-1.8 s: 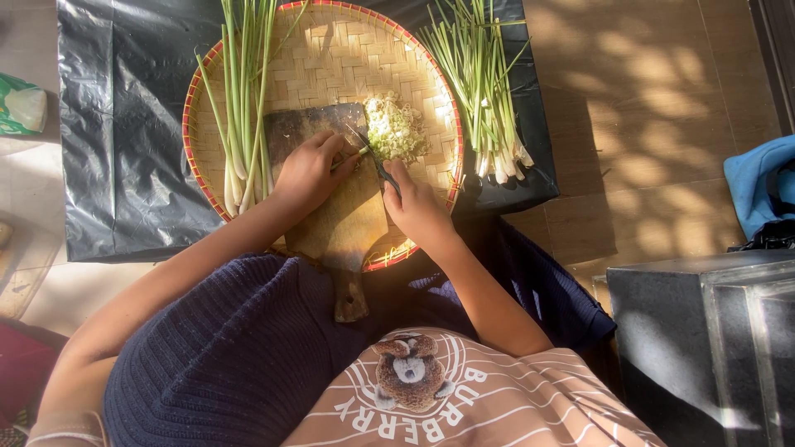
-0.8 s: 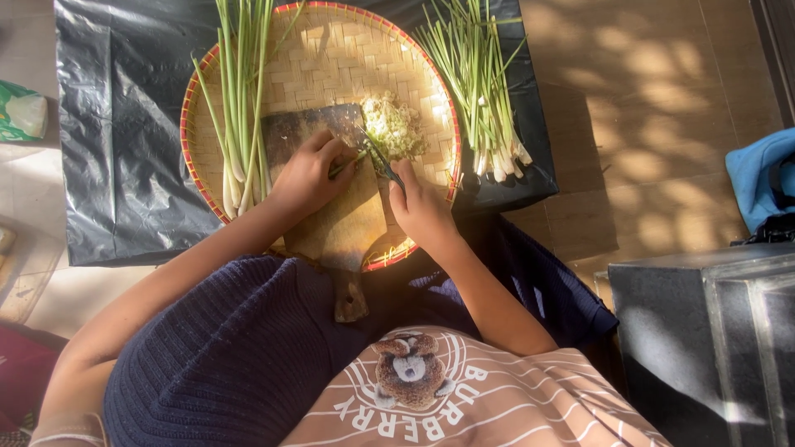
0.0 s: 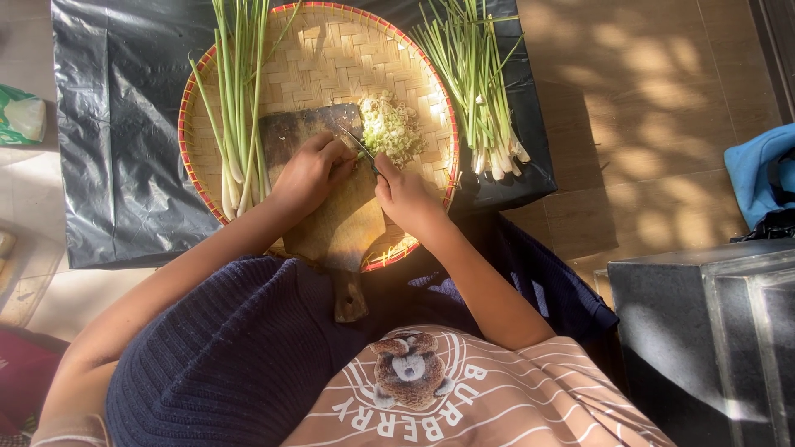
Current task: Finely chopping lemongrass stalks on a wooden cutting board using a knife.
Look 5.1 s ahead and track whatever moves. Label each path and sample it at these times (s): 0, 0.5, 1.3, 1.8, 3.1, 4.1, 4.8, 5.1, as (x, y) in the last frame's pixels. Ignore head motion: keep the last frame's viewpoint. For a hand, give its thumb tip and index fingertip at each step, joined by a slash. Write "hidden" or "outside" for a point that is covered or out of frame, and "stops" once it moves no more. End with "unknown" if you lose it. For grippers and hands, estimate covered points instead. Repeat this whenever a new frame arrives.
small black-handled knife: (366, 153) (367, 154) (366, 156) (371, 164) (363, 143) (379, 157) (382, 156) (397, 153)
short lemongrass stalk piece: (354, 155) (354, 156) (354, 154) (350, 148) (355, 151) (346, 156) (340, 137) (344, 142)
left hand: (351, 166)/(344, 159) (350, 166)/(343, 158) (348, 161)/(343, 154) (344, 155)/(336, 151) (352, 161)/(346, 154) (350, 159)/(344, 151) (337, 140)/(335, 140) (340, 144)/(338, 145)
right hand: (381, 180)/(376, 168) (384, 180)/(382, 165) (382, 184)/(378, 172) (391, 194)/(387, 178) (378, 173)/(373, 164) (386, 180)/(391, 169) (394, 179)/(397, 174) (406, 179)/(411, 173)

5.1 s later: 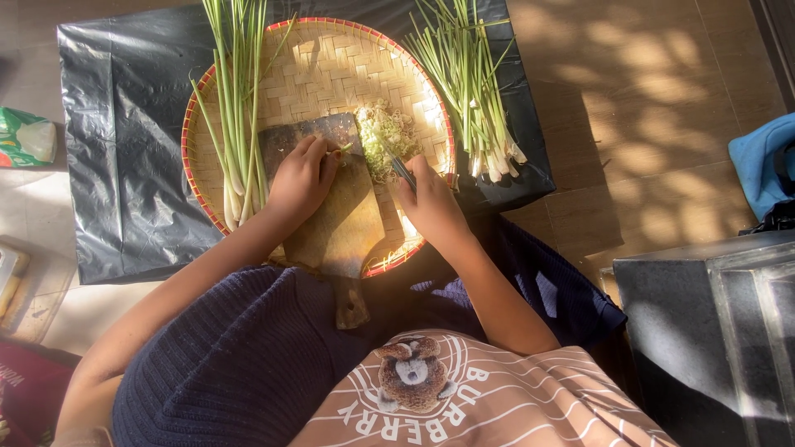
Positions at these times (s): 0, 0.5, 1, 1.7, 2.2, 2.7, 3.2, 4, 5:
small black-handled knife: (393, 158) (403, 156) (369, 157) (367, 154) (364, 152) (363, 151) (367, 160) (363, 158) (364, 152)
short lemongrass stalk piece: (340, 149) (348, 156) stops
left hand: (337, 151)/(335, 152) (347, 160)/(341, 155) (350, 164)/(338, 158) (347, 166)/(345, 160) (345, 167)/(344, 160) (346, 162)/(342, 160) (346, 163)/(341, 161) (344, 162)/(337, 158) (348, 169)/(344, 160)
right hand: (402, 183)/(408, 177) (414, 179)/(416, 171) (387, 183)/(377, 155) (388, 188)/(372, 154) (386, 189)/(369, 153) (387, 192)/(369, 155) (391, 192)/(374, 158) (402, 206)/(377, 181) (385, 192)/(368, 157)

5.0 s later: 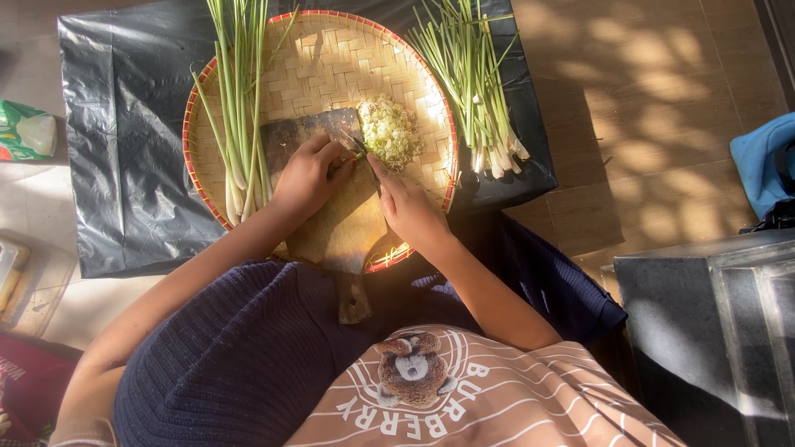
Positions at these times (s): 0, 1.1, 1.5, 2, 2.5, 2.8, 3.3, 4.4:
small black-handled knife: (365, 150) (376, 161) (374, 164) (373, 165) (366, 156) (373, 163) (371, 164) (368, 158)
right hand: (386, 190)/(369, 155) (393, 191)/(387, 156) (391, 191)/(387, 177) (387, 192)/(385, 178) (389, 194)/(381, 183) (386, 189)/(387, 173) (383, 189)/(384, 175) (382, 185)/(381, 179)

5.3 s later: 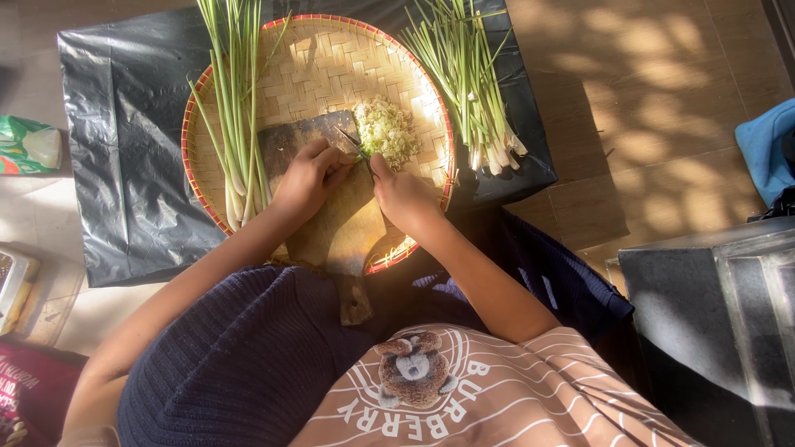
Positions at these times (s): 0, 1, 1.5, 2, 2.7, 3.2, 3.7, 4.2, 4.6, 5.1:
small black-handled knife: (364, 153) (359, 152) (366, 159) (369, 165) (368, 165) (379, 165) stops

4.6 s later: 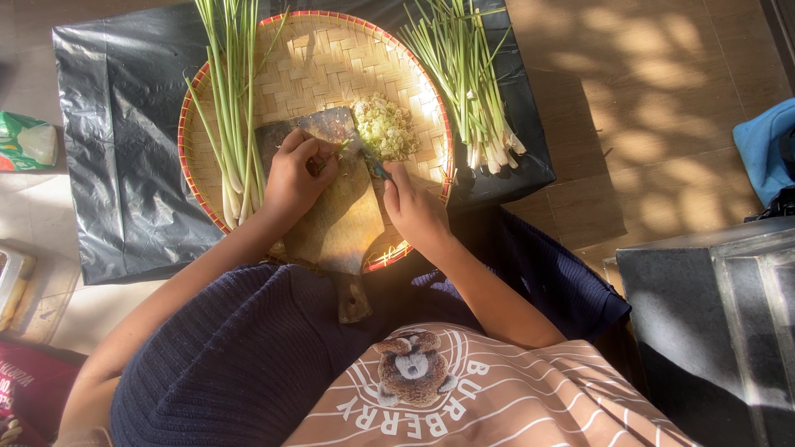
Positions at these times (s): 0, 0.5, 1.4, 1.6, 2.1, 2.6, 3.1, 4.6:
small black-handled knife: (375, 161) (376, 162) (369, 161) (368, 160) (363, 154) (364, 156) (369, 164) (360, 150)
left hand: (332, 157)/(332, 151) (338, 165)/(347, 155) (342, 166)/(346, 160) (342, 166)/(345, 160) (336, 163)/(339, 156) (340, 167)/(345, 156) stops
right hand: (393, 185)/(387, 170) (389, 185)/(392, 172) (387, 188)/(384, 178) (386, 189)/(383, 183) (386, 198)/(377, 187) (389, 195)/(383, 184) (382, 190)/(384, 179) (379, 183)/(374, 177)

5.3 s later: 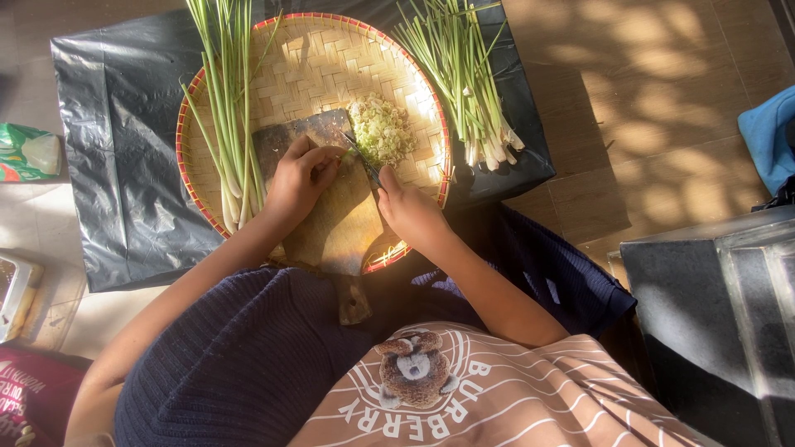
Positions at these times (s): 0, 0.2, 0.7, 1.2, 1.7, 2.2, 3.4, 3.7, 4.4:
right hand: (383, 195)/(387, 174) (384, 195)/(388, 176) (384, 196)/(385, 179) (385, 196)/(380, 186) (388, 201)/(387, 186) (381, 193)/(383, 173) (380, 191)/(380, 177) (381, 193)/(379, 181) (390, 203)/(379, 191)

